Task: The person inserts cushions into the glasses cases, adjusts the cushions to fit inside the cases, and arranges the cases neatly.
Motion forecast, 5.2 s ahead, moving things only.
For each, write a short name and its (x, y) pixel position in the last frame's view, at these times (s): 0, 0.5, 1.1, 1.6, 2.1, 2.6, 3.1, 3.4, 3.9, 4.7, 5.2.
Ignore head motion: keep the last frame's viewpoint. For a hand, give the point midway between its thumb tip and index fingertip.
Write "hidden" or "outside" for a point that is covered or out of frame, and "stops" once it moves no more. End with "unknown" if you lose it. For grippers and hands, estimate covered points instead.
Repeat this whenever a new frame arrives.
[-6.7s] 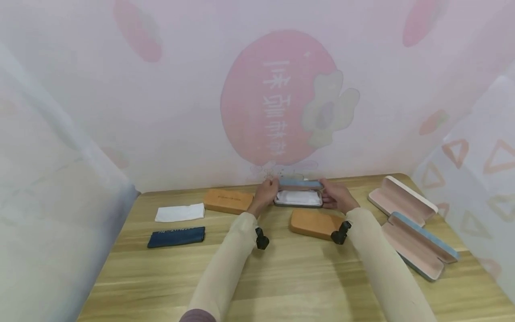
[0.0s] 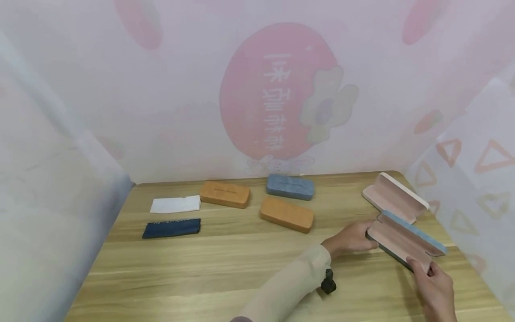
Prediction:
blue glasses case: (405, 241) (400, 245) (391, 247) (374, 251) (355, 253) (334, 257) (307, 257) (288, 257) (254, 260) (201, 267) (181, 270)
left hand: (369, 231) (351, 241) (346, 237) (331, 243) (314, 248) (294, 255) (267, 259) (249, 262) (215, 266) (160, 277) (137, 285)
right hand: (401, 258) (408, 257) (401, 255) (384, 254) (367, 253) (347, 255) (320, 254) (302, 252) (270, 252) (219, 259) (200, 262)

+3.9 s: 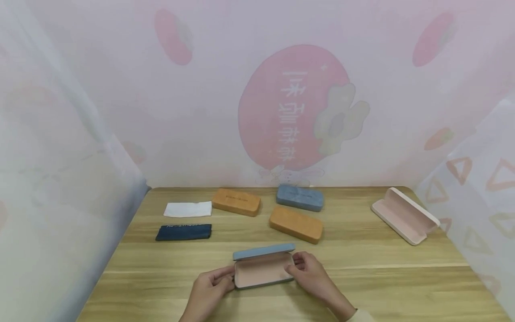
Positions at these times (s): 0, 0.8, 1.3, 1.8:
blue glasses case: (264, 266) (212, 270) (193, 273) hidden
left hand: (225, 271) (172, 278) (149, 285) unknown
right hand: (279, 260) (229, 264) (210, 266) unknown

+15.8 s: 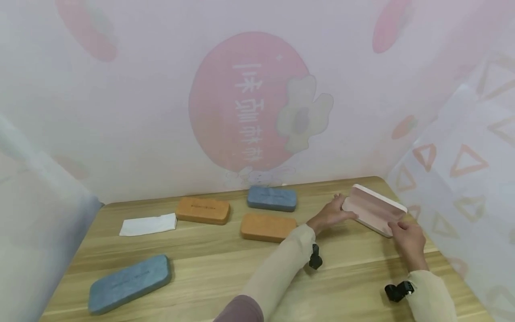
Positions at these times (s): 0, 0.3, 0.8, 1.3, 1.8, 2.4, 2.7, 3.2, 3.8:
white glasses case with pink lining: (373, 210) (373, 211) (372, 215) (368, 224) (367, 229) (364, 236) (363, 240) (357, 249) (341, 256)
left hand: (344, 205) (344, 204) (341, 209) (333, 226) (328, 233) (324, 240) (326, 237) (317, 247) (301, 258)
right hand: (381, 221) (381, 221) (376, 228) (378, 227) (377, 232) (376, 238) (375, 241) (367, 246) (352, 253)

